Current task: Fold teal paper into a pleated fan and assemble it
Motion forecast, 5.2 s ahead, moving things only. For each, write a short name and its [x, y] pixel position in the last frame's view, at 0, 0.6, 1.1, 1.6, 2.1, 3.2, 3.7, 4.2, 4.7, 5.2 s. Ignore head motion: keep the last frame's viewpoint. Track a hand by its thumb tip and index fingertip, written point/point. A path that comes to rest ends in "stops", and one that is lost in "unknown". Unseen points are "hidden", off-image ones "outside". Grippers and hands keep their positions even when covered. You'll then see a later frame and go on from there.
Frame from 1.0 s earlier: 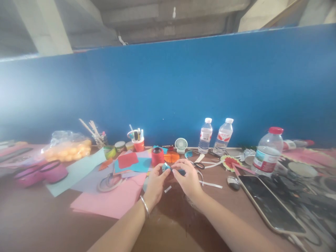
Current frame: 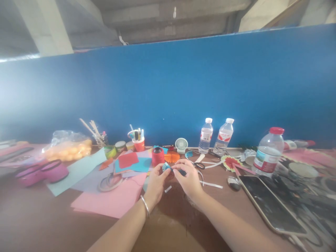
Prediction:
right hand: [177, 170]/[172, 169] [176, 171]/[170, 170] [176, 171]/[170, 169] [175, 170]/[171, 167] [176, 170]/[169, 166] [176, 172]/[171, 165] [176, 171]/[171, 164] [178, 169]/[176, 166] [181, 165]/[182, 157] [180, 170]/[178, 157]

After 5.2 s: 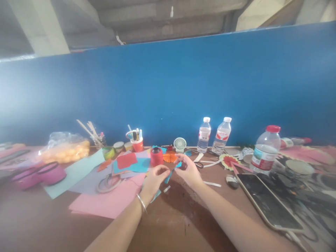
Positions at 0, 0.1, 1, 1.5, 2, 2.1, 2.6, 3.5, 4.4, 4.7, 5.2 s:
teal pleated paper fan: [173, 172] [173, 171] [174, 170] [175, 170] [175, 172] [175, 172] [178, 173] [178, 173] [176, 177] stops
left hand: [169, 172]/[170, 172] [171, 174]/[171, 173] [174, 177]/[173, 171] [175, 178]/[173, 169] [174, 179]/[174, 170] [175, 179]/[174, 171] [176, 180]/[175, 172] [175, 182]/[179, 178] [175, 185]/[179, 168] stops
right hand: [178, 170]/[176, 156] [179, 170]/[176, 157] [178, 165]/[179, 160] [180, 164]/[179, 160] [178, 162]/[178, 161] [178, 162]/[179, 161] [180, 163]/[181, 161] [180, 164]/[182, 162] [179, 166]/[180, 164] stops

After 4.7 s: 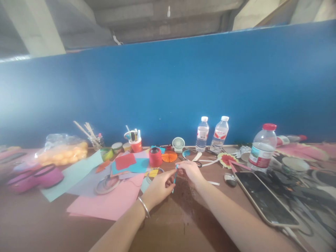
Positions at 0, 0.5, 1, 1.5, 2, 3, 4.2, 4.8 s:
teal pleated paper fan: [175, 178] [174, 178] [174, 179] [178, 181] [175, 180] [174, 170] [171, 165] [173, 167]
left hand: [173, 185]/[178, 168] [173, 185]/[178, 167] [173, 186]/[178, 173] [175, 189]/[179, 173] [174, 185]/[177, 169] [173, 178]/[175, 168] [162, 168]/[165, 165] [170, 171]/[172, 170]
right hand: [179, 167]/[178, 165] [180, 166]/[176, 164] [174, 168]/[175, 165] [183, 159]/[184, 159] [177, 166]/[178, 165] [182, 161]/[185, 161] [176, 166]/[175, 168] [176, 168]/[175, 171]

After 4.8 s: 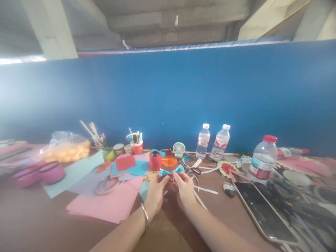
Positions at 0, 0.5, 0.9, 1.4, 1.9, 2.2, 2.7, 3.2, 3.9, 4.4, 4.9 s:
left hand: [169, 177]/[171, 175] [170, 172]/[171, 174] [170, 175]/[171, 179] [170, 175]/[171, 179] [169, 176]/[171, 179] [169, 177]/[170, 179] [170, 178]/[171, 183] [169, 181]/[171, 182] [170, 179]/[170, 179] [169, 178]/[171, 181] [168, 176]/[168, 176]
right hand: [175, 174]/[174, 177] [175, 174]/[173, 176] [173, 176]/[174, 175] [173, 176]/[173, 176] [172, 176]/[171, 175] [173, 176]/[170, 176] [172, 177]/[169, 178] [171, 177]/[170, 177] [175, 173]/[174, 173] [175, 175]/[174, 174] [187, 162]/[184, 159]

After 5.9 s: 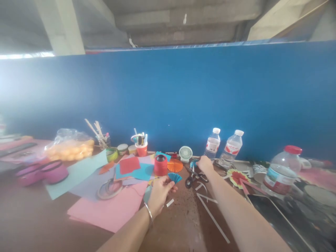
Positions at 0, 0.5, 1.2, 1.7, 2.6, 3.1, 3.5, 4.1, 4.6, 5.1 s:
teal pleated paper fan: [175, 178] [170, 173] [171, 175] [170, 178] [170, 174] [171, 174] [171, 174] [167, 175] stops
teal pleated paper fan: [193, 165] [207, 154] [187, 175] [182, 174] [184, 175] [183, 175] stops
right hand: [199, 163]/[199, 161] [210, 159]/[213, 151] [185, 178]/[185, 174] [188, 175]/[187, 174] [181, 181]/[181, 177] [181, 182]/[181, 178] [181, 181]/[181, 178] [181, 182]/[181, 178] [179, 184]/[177, 181] [180, 183]/[179, 180]

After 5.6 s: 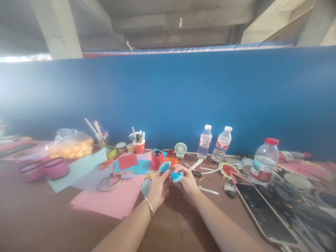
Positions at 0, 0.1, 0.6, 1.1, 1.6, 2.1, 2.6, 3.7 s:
teal pleated paper fan: [177, 176] [178, 178] [176, 172] [178, 170] stops
right hand: [174, 176]/[176, 173] [175, 176]/[177, 174] [175, 173]/[177, 163] [176, 171]/[174, 168] [176, 171]/[175, 170] [174, 172]/[174, 173] [174, 172]/[174, 173] [175, 171]/[174, 171]

